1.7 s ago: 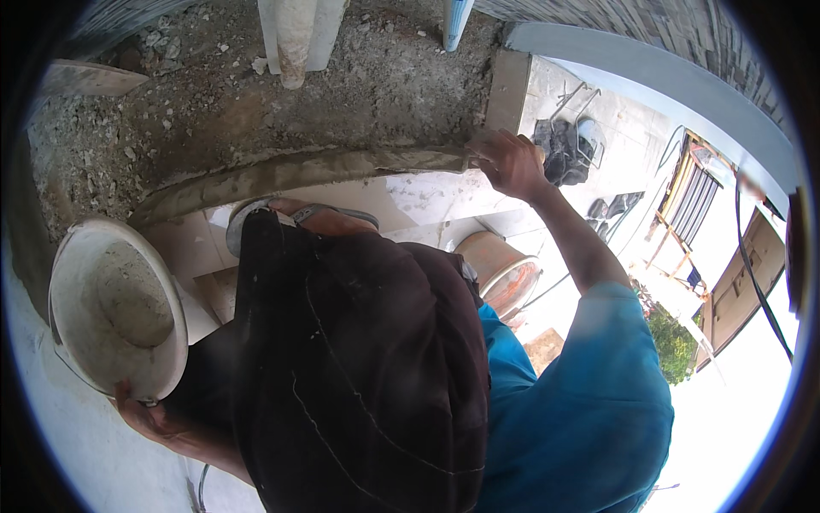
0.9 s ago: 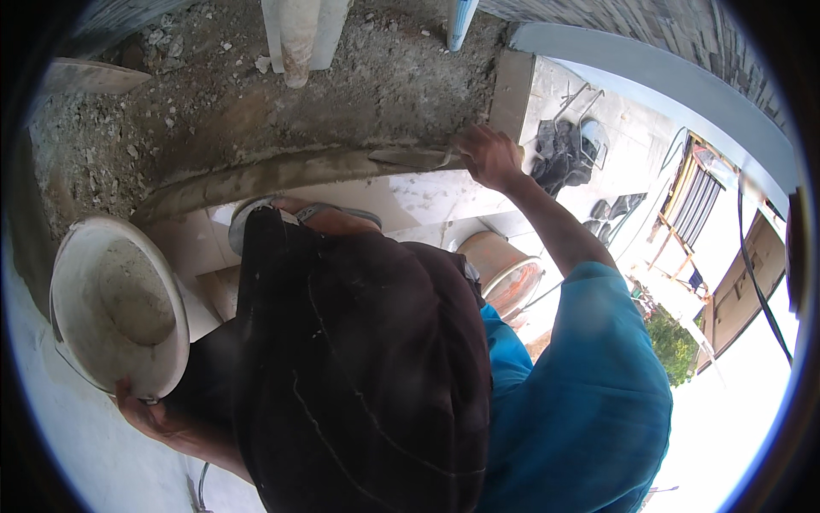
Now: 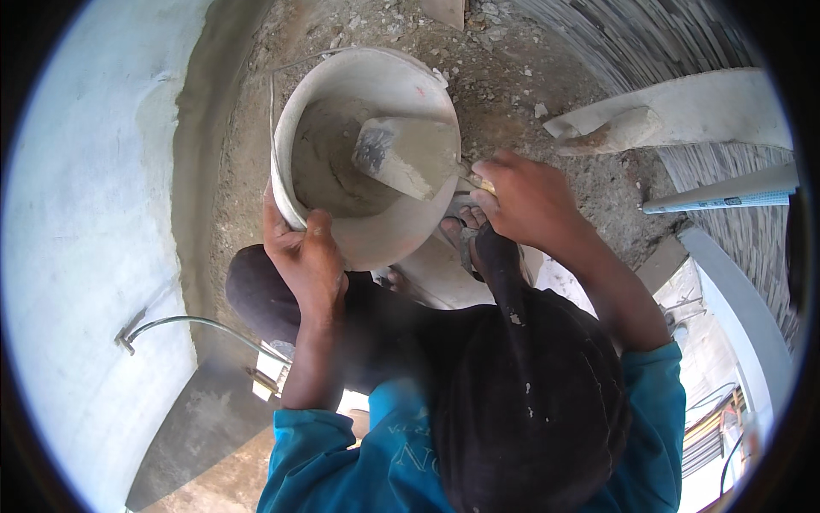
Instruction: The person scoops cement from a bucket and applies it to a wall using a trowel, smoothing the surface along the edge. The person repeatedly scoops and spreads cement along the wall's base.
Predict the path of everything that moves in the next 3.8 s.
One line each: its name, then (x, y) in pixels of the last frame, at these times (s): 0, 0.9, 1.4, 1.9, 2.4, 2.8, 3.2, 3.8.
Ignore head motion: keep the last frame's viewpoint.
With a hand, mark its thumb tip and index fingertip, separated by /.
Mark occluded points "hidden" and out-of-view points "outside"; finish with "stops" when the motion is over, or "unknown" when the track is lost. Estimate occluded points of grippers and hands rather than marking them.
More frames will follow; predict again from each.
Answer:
white plastic bucket with little cement: (365, 159) (337, 153) (317, 144) (281, 129) (271, 125) (269, 122) (274, 123) (284, 120)
steel trowel with wooden handle: (413, 158) (418, 120) (631, 254) (623, 242) (600, 260) (586, 271) (591, 284) (587, 276)
left hand: (321, 219)/(292, 167) (282, 206)/(259, 161) (257, 195)/(239, 160) (214, 165)/(206, 149) (203, 156)/(199, 143) (196, 152)/(194, 141) (208, 155)/(202, 146) (212, 156)/(206, 142)
right hand: (483, 196)/(482, 172) (482, 185)/(486, 157) (583, 279)/(601, 280) (601, 197)/(593, 210) (592, 217)/(584, 219) (585, 236)/(573, 224) (594, 254)/(581, 242) (589, 250)/(576, 235)

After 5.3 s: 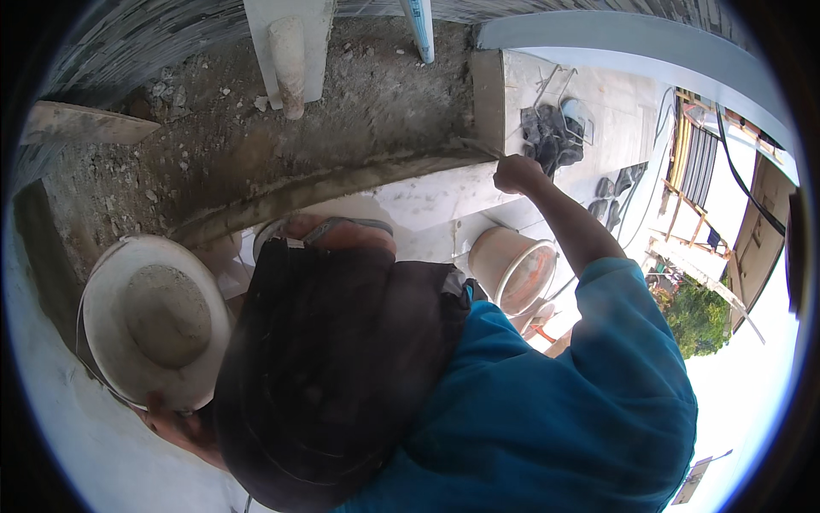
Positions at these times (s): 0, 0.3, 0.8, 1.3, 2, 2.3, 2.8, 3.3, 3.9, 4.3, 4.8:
white plastic bucket with little cement: (156, 323) (156, 329) (158, 331) (159, 327) (176, 280) (171, 292) (172, 316) (246, 445) (412, 388) (422, 361) (411, 362)
steel trowel with wooden handle: (477, 149) (461, 151) (457, 153) (470, 159) (243, 142) (140, 300) (118, 310) (100, 377) (148, 346) (222, 504) (283, 484)
left hand: (153, 396)/(135, 387) (154, 401)/(135, 392) (156, 398)/(135, 389) (157, 395)/(138, 385) (171, 365)/(138, 351) (176, 372)/(146, 364) (203, 391)/(178, 391) (301, 479)/(289, 486) (427, 386)/(436, 377) (425, 340)/(432, 340) (425, 361)/(437, 334)
right hand: (504, 175)/(505, 173) (489, 175)/(496, 179) (491, 175)/(494, 175) (502, 185)/(502, 178) (315, 210)/(303, 181) (211, 291)/(189, 273) (198, 289)/(179, 280) (161, 336)/(117, 318) (184, 310)/(168, 314) (254, 493)/(237, 493) (278, 477)/(269, 468)

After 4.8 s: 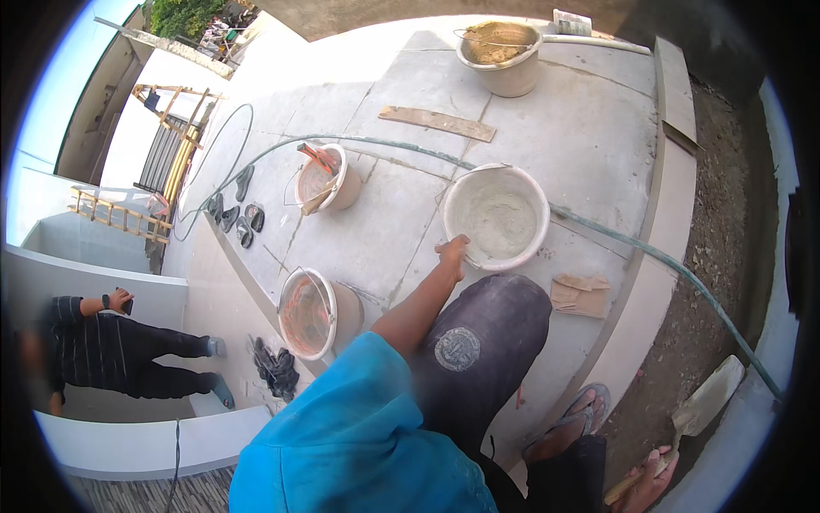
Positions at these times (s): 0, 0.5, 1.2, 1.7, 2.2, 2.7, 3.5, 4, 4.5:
steel trowel with wooden handle: (705, 403) (706, 279) (696, 360) (667, 389) (675, 301) (689, 224) (699, 213) (698, 204) (688, 223)
folded brown cement-bag paper: (580, 295) (580, 295) (580, 295) (583, 291) (590, 294) (524, 199) (518, 194) (513, 195) (520, 196)
left hand: (466, 239)/(438, 248) (574, 281)/(572, 256) (548, 310)/(552, 288) (557, 299)/(562, 285) (563, 285)/(563, 277) (498, 209)/(493, 206) (493, 200)/(488, 199) (488, 200)/(482, 199) (495, 200)/(491, 196)
right hand: (657, 452)/(658, 446) (681, 357)/(684, 340) (658, 407)/(660, 406) (642, 419)/(643, 418) (661, 327)/(657, 325) (678, 240)/(673, 245) (690, 238)/(684, 236) (687, 231)/(683, 227) (677, 243)/(675, 242)

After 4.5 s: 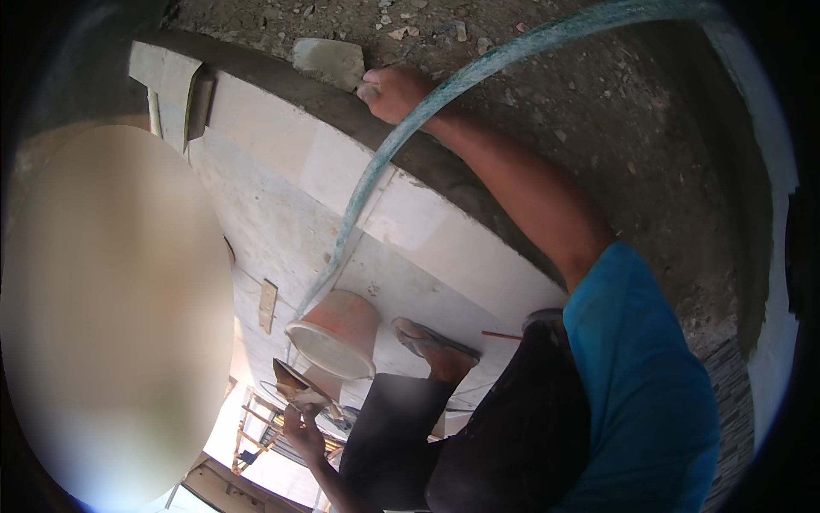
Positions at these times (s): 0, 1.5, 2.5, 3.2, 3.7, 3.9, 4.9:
steel trowel with wooden handle: (329, 64) (366, 83) (449, 130) (487, 153) (514, 207) (526, 187) (565, 199)
folded brown cement-bag paper: (301, 386) hidden (289, 386) (283, 381) (285, 379) (289, 378) (293, 422)
right hand: (360, 90)/(365, 83) (411, 120)/(412, 114) (493, 179)/(487, 162) (526, 197)/(521, 181) (560, 261)/(555, 247) (561, 238)/(557, 219) (615, 244)/(602, 241)

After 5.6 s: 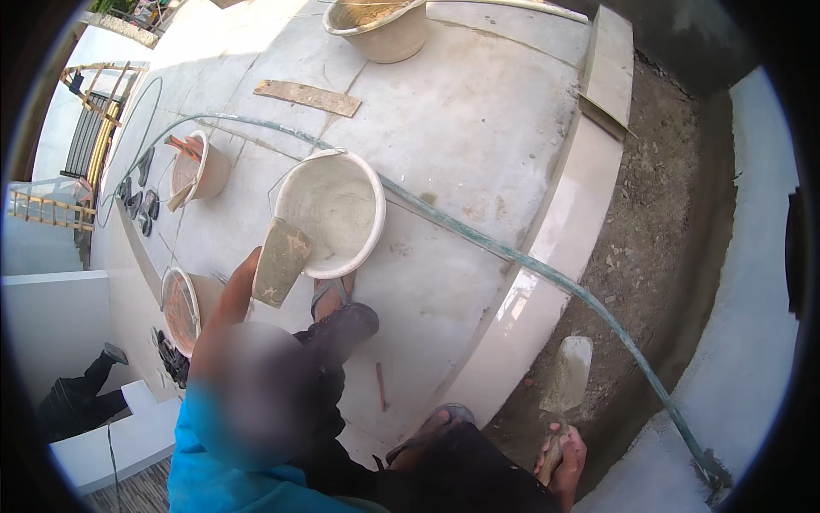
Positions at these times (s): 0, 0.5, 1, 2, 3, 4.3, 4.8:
steel trowel with wooden handle: (568, 381) (478, 28) (388, 18) (432, 168) (522, 267) (533, 362) (533, 345)
folded brown cement-bag paper: (281, 262) (250, 283) (241, 301) (378, 253) (359, 173) (216, 143) (317, 290)
white plastic bucket of wet cement: (378, 26) (378, 26) (383, 37) (445, 158) stops
left hand: (285, 245)/(294, 246) (248, 257)/(258, 254) (238, 282)/(245, 277) (385, 207)/(405, 219) (350, 142)/(363, 139) (240, 107)/(259, 133) (323, 279)/(328, 298)
right hand: (565, 435)/(554, 426) (497, 94)/(495, 71) (381, 27)/(391, 13) (424, 264)/(445, 227) (503, 361)/(518, 323) (515, 389)/(508, 389) (514, 368)/(506, 370)

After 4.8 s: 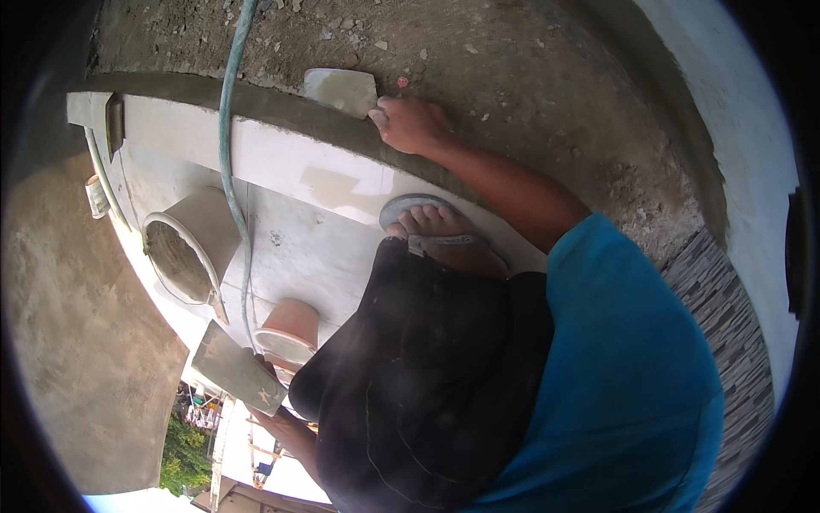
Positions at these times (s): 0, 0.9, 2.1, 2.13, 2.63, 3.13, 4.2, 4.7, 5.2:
steel trowel with wooden handle: (342, 92) (337, 93) (276, 88) (279, 85) (293, 94) (311, 81) (254, 68) (228, 80) (216, 59)
folded brown cement-bag paper: (238, 368) (283, 292) hidden hidden hidden hidden hidden hidden hidden
left hand: (233, 364)/(247, 359) (269, 298)/(273, 296) (300, 336)/(301, 337) (299, 336)/(301, 337) (297, 335)/(299, 336) (298, 333)/(300, 332) (186, 126)/(173, 123) stops
right hand: (375, 113)/(388, 116) (371, 113)/(384, 118) (313, 99)/(327, 102) (317, 96)/(330, 99) (337, 115)/(352, 117) (343, 100)/(356, 98) (280, 82)/(294, 87) (262, 95)/(281, 100) (238, 67)/(256, 69)

